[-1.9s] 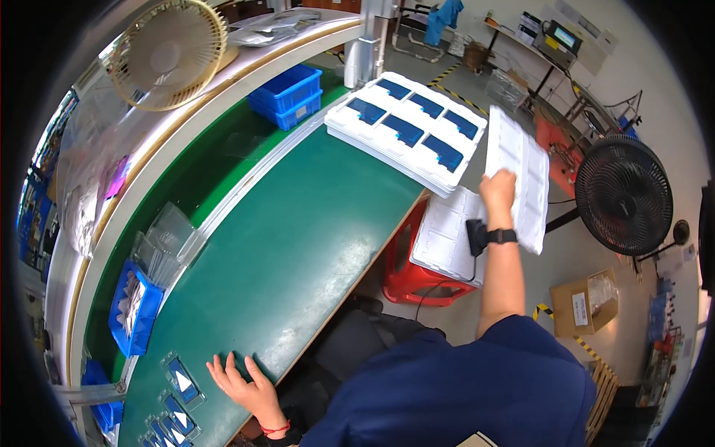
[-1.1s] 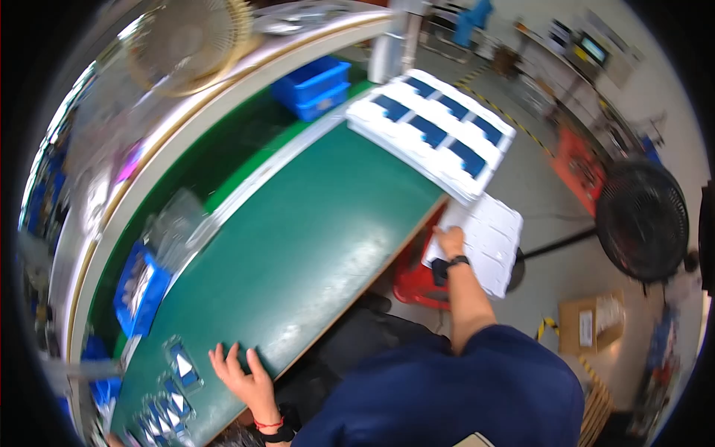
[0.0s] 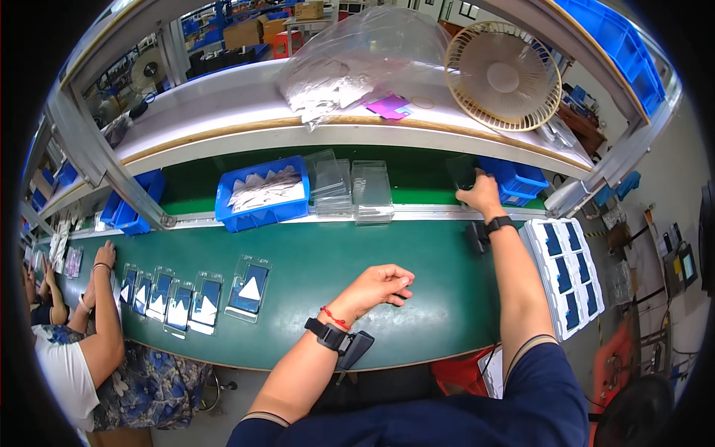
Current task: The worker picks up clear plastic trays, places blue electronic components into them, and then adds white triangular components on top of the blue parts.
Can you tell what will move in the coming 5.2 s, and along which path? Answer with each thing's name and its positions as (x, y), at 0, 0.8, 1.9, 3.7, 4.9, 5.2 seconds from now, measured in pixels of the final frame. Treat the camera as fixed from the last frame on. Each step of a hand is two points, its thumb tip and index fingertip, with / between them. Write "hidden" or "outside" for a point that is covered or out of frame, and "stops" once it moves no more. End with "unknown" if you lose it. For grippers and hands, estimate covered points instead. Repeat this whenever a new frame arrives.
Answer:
clear plastic tray: (463, 174) (497, 259) stops
clear plastic tray: hidden hidden (422, 265) (457, 264) stops
clear plastic tray: hidden hidden hidden (395, 172) (414, 186) (344, 263)
left hand: (408, 279)/(413, 279) (409, 276)/(413, 277) (399, 264)/(397, 270) (386, 265)/(380, 264) (379, 254)/(378, 255) (318, 250)/(319, 250)
right hand: (465, 195)/(478, 177) (369, 217)/(390, 171) (425, 286)/(442, 261) (395, 188)/(418, 163) (407, 204)/(428, 173) (335, 278)/(351, 247)

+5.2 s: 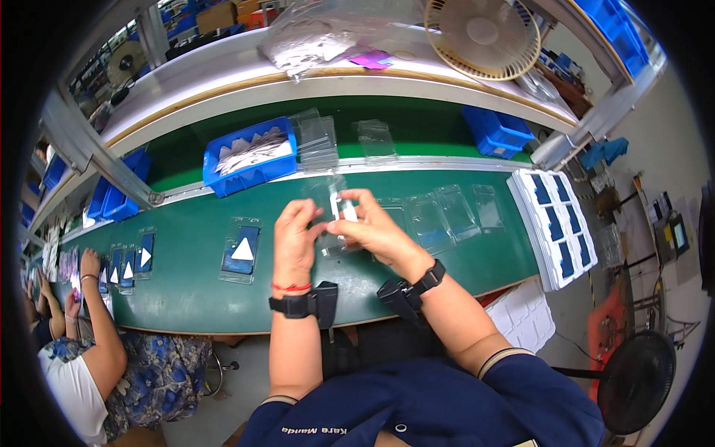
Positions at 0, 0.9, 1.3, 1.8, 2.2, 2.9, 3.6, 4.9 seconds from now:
clear plastic tray: (336, 212) (316, 245) stops
blue electronic component: (583, 249) (583, 247) (583, 246) (565, 249) (580, 236) (554, 215) hidden hidden
left hand: (309, 203)/(311, 204) (303, 266)/(297, 245) (316, 294)/(306, 268) (315, 281)/(305, 259) (314, 283)/(304, 263) (313, 284)/(303, 269) (310, 287)/(299, 272) (340, 284)/(327, 270)
right hand: (328, 228)/(342, 200) (575, 243)/(581, 242) (577, 248)/(585, 247) (553, 257)/(568, 255) (573, 226)/(580, 227) (545, 221)/(557, 216) (551, 185)/(562, 184) (544, 166)/(553, 157)

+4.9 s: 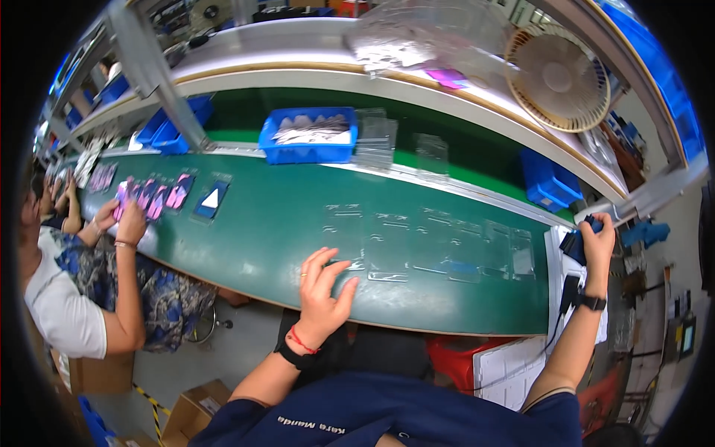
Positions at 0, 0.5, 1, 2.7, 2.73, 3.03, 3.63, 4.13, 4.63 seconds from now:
blue electronic component: hidden (341, 267) (345, 233) (345, 240) stops
blue electronic component: hidden hidden (308, 268) (394, 245) stops
blue electronic component: hidden hidden hidden (386, 264) (391, 264) (466, 245) (415, 249) stops
blue electronic component: hidden hidden hidden hidden hidden (385, 267) (435, 267) (491, 252) (499, 256)
blue electronic component: hidden hidden hidden hidden hidden hidden (397, 274) (393, 273) (531, 250)
left hand: (353, 281)/(345, 264) (369, 299)/(375, 271) (317, 282)/(328, 262) (380, 286)/(382, 264) (385, 286)/(384, 264) (385, 280)/(389, 262) (410, 291)/(407, 264) (408, 290)/(404, 262) (463, 314)/(477, 283)
right hand: (580, 225)/(592, 219) (355, 258)/(369, 240) (358, 219)/(370, 218) (416, 262)/(428, 265) (411, 268)/(419, 269) (470, 253)/(472, 253) (450, 267)/(453, 270) (490, 255)/(500, 261) (534, 250)/(538, 249)

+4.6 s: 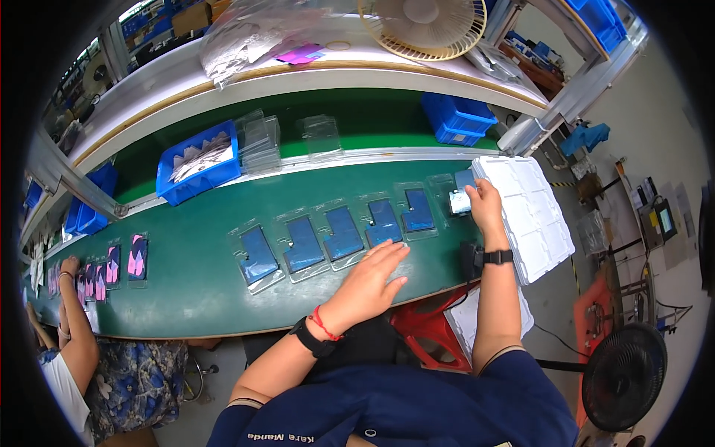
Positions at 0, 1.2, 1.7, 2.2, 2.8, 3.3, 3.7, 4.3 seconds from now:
clear plastic tray: (445, 199) (415, 244) (413, 244) (415, 242) (418, 239) (406, 229) stops
clear plastic tray: (417, 209) (375, 238) (375, 238) (373, 239) stops
blue electronic component: (418, 209) (379, 237) (378, 237) (376, 238) (369, 237) stops
blue electronic component: (463, 190) (417, 245) (415, 245) (418, 241) (421, 237) (408, 228) stops
left hand: (403, 280)/(405, 245) (361, 245)/(367, 232) (364, 243)/(371, 237) (360, 242)/(361, 237) (367, 261)/(368, 240) (293, 246)/(290, 220) (200, 169)/(210, 157) (196, 153)/(196, 148)
right hand: (462, 190)/(466, 187) (388, 283)/(396, 254) (383, 286)/(389, 256) unknown

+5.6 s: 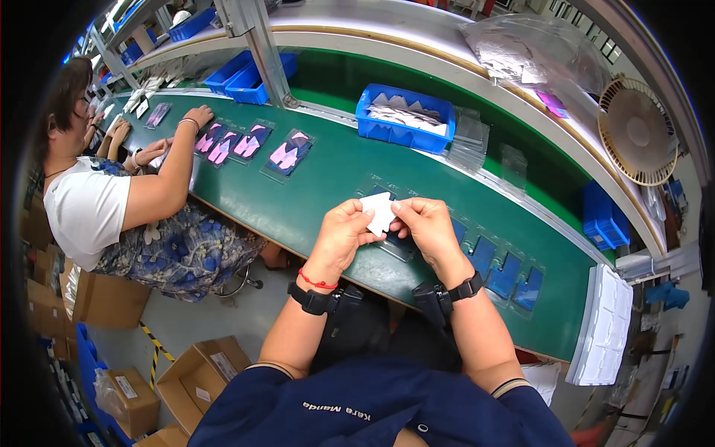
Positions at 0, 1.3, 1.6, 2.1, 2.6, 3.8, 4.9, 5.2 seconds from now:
clear plastic tray: (528, 287) (528, 287) (528, 287) (528, 287) (528, 287) (524, 286) (473, 257) (473, 257)
clear plastic tray: (505, 275) (505, 275) (505, 275) (505, 275) (505, 275) (505, 275) (436, 240) (438, 240)
clear plastic tray: (479, 258) (479, 258) (479, 258) (479, 258) (479, 258) (479, 258) (402, 224) (404, 224)
blue electronic component: (481, 257) (481, 257) (481, 257) (481, 257) (481, 257) (481, 257) (404, 222) (407, 224)
blue electronic component: (506, 274) (506, 274) (506, 274) (506, 274) (506, 274) (506, 274) (438, 239) (439, 239)
blue electronic component: (530, 287) (530, 287) (530, 287) (530, 287) (530, 287) (526, 286) (475, 257) (475, 257)
white triangular piece: (380, 211) (296, 187) stops
white triangular piece: hidden hidden (434, 246) (470, 247) (467, 258) (460, 257) (386, 223) (389, 223)
white triangular piece: hidden hidden hidden (474, 260) hidden (488, 279) (419, 243) (421, 243)
white triangular piece: hidden hidden hidden hidden hidden (527, 290) (474, 262) (474, 262)
bunch of white triangular pieces: (375, 215) (401, 236) (407, 237) (437, 246) (435, 245) (400, 109) hidden hidden
left hand: (370, 209)/(374, 206) (405, 239)/(400, 226) (422, 245)/(416, 230) (441, 252)/(443, 238) (438, 249)/(439, 236) (404, 119)/(394, 109) (433, 290)/(433, 260) (431, 288)/(432, 264)
right hand: (395, 203)/(391, 207) (419, 225)/(423, 229) (439, 235)/(451, 237) (482, 254)/(483, 249) (486, 281)/(482, 259) (531, 294)/(539, 292) (586, 333)/(602, 330) (584, 343)/(590, 343)

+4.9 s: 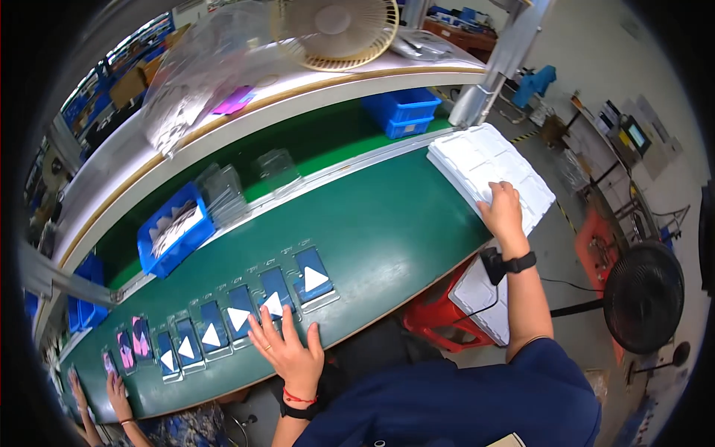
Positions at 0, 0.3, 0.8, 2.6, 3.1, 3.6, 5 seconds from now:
white compartment tray: (494, 177) (496, 178) (554, 195) hidden hidden hidden hidden
clear plastic tray: (168, 354) (168, 354) (168, 354) (168, 354) (168, 354) (168, 354) (157, 341)
blue electronic component: (168, 353) (168, 353) (168, 353) (168, 353) (168, 353) (168, 353) (157, 339)
white triangular piece: (168, 360) (168, 360) (168, 360) (168, 360) (168, 360) (168, 360) (161, 341)
left hand: (311, 328)/(285, 311) (308, 328)/(288, 315) (304, 329)/(286, 317) outside/(382, 407) outside/(449, 431) unknown
right hand: (481, 204)/(492, 186) (491, 210)/(496, 203) (537, 211)/(546, 208) unknown

